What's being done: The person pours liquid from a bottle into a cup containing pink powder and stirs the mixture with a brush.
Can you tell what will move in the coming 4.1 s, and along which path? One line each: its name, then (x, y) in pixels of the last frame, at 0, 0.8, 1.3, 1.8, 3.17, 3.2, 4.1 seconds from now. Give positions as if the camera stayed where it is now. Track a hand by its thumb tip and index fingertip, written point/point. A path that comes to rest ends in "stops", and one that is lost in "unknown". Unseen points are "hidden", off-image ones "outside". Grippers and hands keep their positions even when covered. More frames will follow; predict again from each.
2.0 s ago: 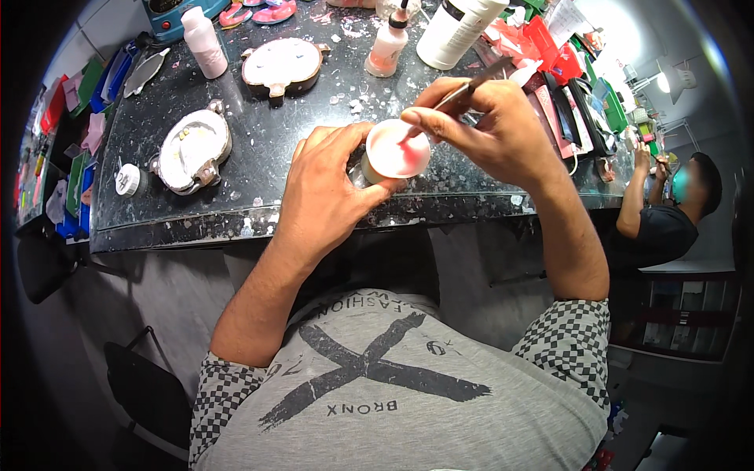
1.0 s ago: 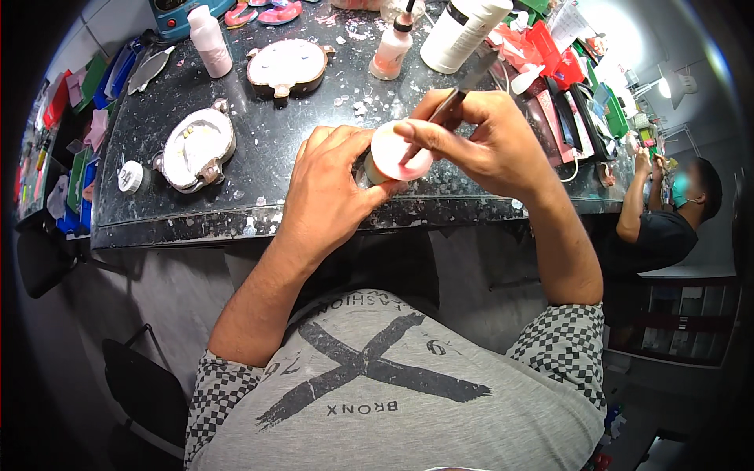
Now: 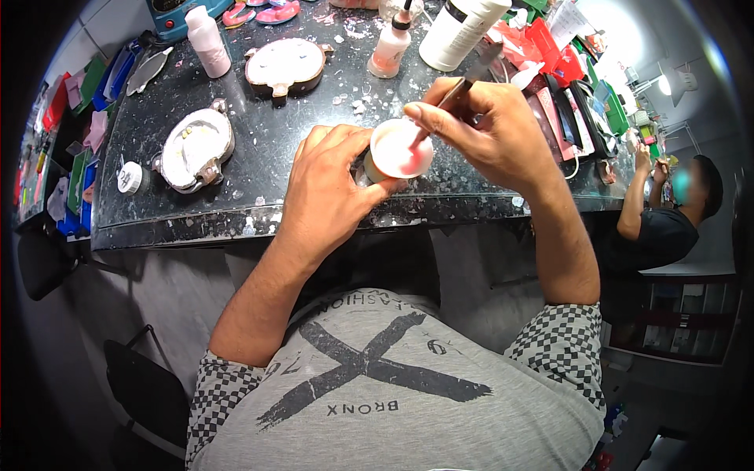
wooden-handled metal mixing spatula: (454, 97) (451, 101) (448, 104) (450, 105) (439, 121) (435, 121) (452, 102)
right hand: (408, 123)/(414, 122) (407, 132)/(413, 118) (404, 127)/(408, 125) (409, 130)/(410, 120) (410, 148)/(400, 138) (407, 151)/(395, 140) (415, 115)/(414, 112)

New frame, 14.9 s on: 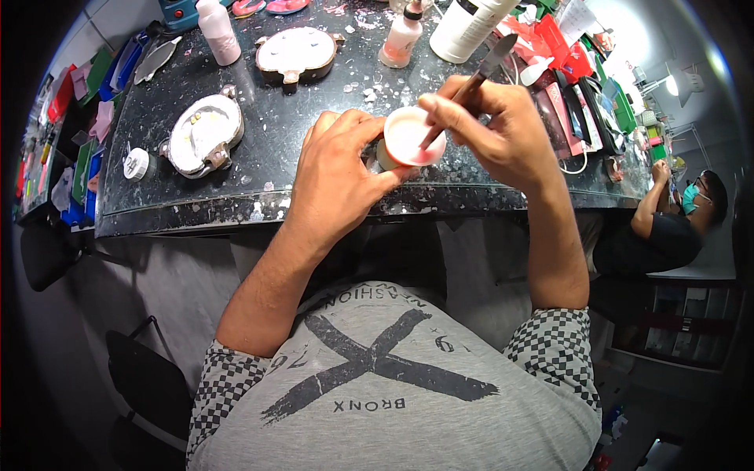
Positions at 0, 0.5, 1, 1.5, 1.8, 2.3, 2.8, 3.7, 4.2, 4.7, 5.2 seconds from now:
wooden-handled metal mixing spatula: (465, 92) (455, 91) (459, 81) (462, 79) (453, 86) (457, 78) (449, 84) (484, 88) (511, 80) (468, 119) (459, 85)
right hand: (422, 108)/(422, 109) (415, 105)/(422, 102) (417, 99)/(425, 99) (420, 104)/(423, 102) (417, 101)/(424, 101) (419, 106)/(420, 100) (412, 103)/(418, 100) (458, 85)/(446, 100) (486, 76)/(465, 79) (425, 130)/(423, 122) (422, 103)/(421, 103)

